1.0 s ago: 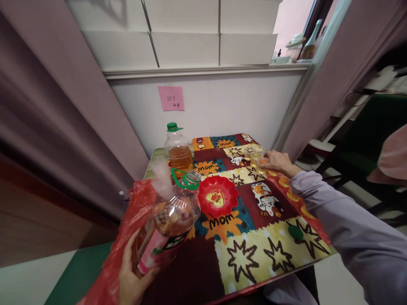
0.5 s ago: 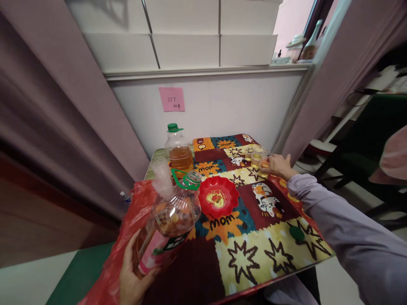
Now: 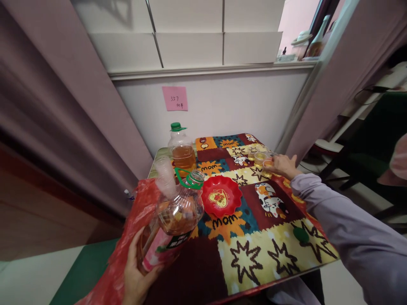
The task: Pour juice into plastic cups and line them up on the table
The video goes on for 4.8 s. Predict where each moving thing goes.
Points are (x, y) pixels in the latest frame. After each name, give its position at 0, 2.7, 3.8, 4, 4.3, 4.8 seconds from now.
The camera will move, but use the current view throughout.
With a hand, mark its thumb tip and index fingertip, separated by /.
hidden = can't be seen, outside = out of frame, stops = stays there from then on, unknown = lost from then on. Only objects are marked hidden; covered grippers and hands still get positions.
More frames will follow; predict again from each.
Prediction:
clear plastic cup: hidden (176, 169) (220, 192) stops
left hand: (162, 258)/(143, 231) (162, 267)/(144, 233) (160, 261)/(142, 232) (160, 261)/(143, 231) (163, 264)/(144, 232) unknown
right hand: (264, 166)/(272, 166) (177, 175)/(176, 175) (224, 192)/(222, 187) (209, 212)/(208, 193) (193, 237)/(195, 191) (196, 223)/(193, 189)

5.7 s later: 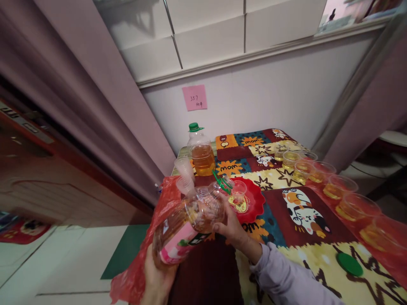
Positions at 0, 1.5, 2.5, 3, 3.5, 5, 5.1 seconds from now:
right hand: (211, 229)/(211, 194) (215, 220)/(215, 192) (218, 214)/(215, 193) (217, 213)/(215, 194) stops

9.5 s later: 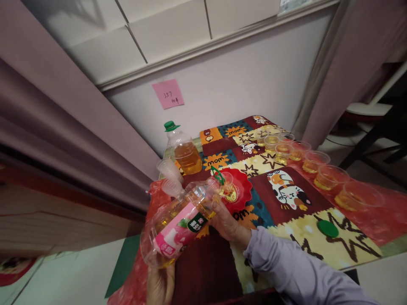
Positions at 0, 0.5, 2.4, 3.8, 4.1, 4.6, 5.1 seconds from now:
open juice bottle with pink label: (181, 220) (181, 220) (186, 222) (181, 225) (177, 227) (175, 226) (177, 223)
clear plastic cup: (226, 184) (226, 184) (226, 184) (224, 185) (224, 184) (231, 175) (292, 162)
left hand: (153, 246)/(158, 236) (155, 244)/(159, 235) (153, 249)/(155, 235) (179, 258)/(156, 225) (177, 256)/(153, 225) (176, 254)/(154, 225) (174, 248)/(154, 222)
right hand: (209, 203)/(203, 193) (208, 203)/(203, 192) (206, 213)/(206, 189) (224, 187)/(226, 172) (222, 187)/(227, 175) (228, 176)/(235, 165) (284, 165)/(294, 156)

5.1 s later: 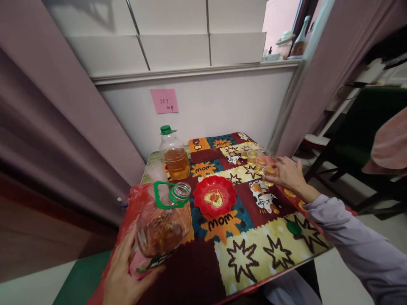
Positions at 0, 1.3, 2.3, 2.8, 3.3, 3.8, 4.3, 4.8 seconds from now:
open juice bottle with pink label: (162, 229) (160, 233) (172, 233) (174, 235) (174, 235) (171, 234) (170, 230) (169, 231)
clear plastic cup: hidden hidden hidden (159, 197) (184, 192) (208, 186) (215, 190) (215, 192)
left hand: (156, 256)/(136, 227) (154, 261)/(132, 233) (168, 269)/(136, 236) (171, 273)/(138, 236) (170, 271)/(138, 235) (169, 268)/(138, 233) (166, 262)/(140, 229) (166, 262)/(140, 229)

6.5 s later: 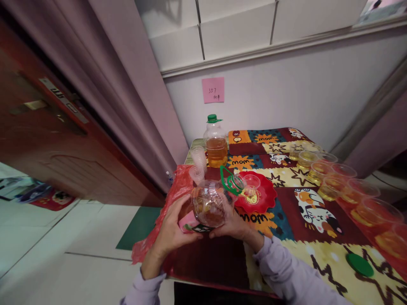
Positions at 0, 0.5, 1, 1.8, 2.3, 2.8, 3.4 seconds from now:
open juice bottle with pink label: (209, 207) (199, 211) (193, 209) (200, 209) (204, 204) (205, 201) (202, 200)
left hand: (199, 232)/(189, 196) (181, 233)/(192, 199) (177, 220)/(193, 193) (172, 213)/(180, 205) (169, 212)/(180, 204) (175, 209)/(181, 203) (166, 209)/(176, 203)
right hand: (208, 243)/(208, 193) (203, 239)/(210, 195) (202, 236)/(195, 186) (211, 238)/(208, 187) (218, 221)/(220, 180) (219, 208)/(222, 176) (224, 200)/(222, 173)

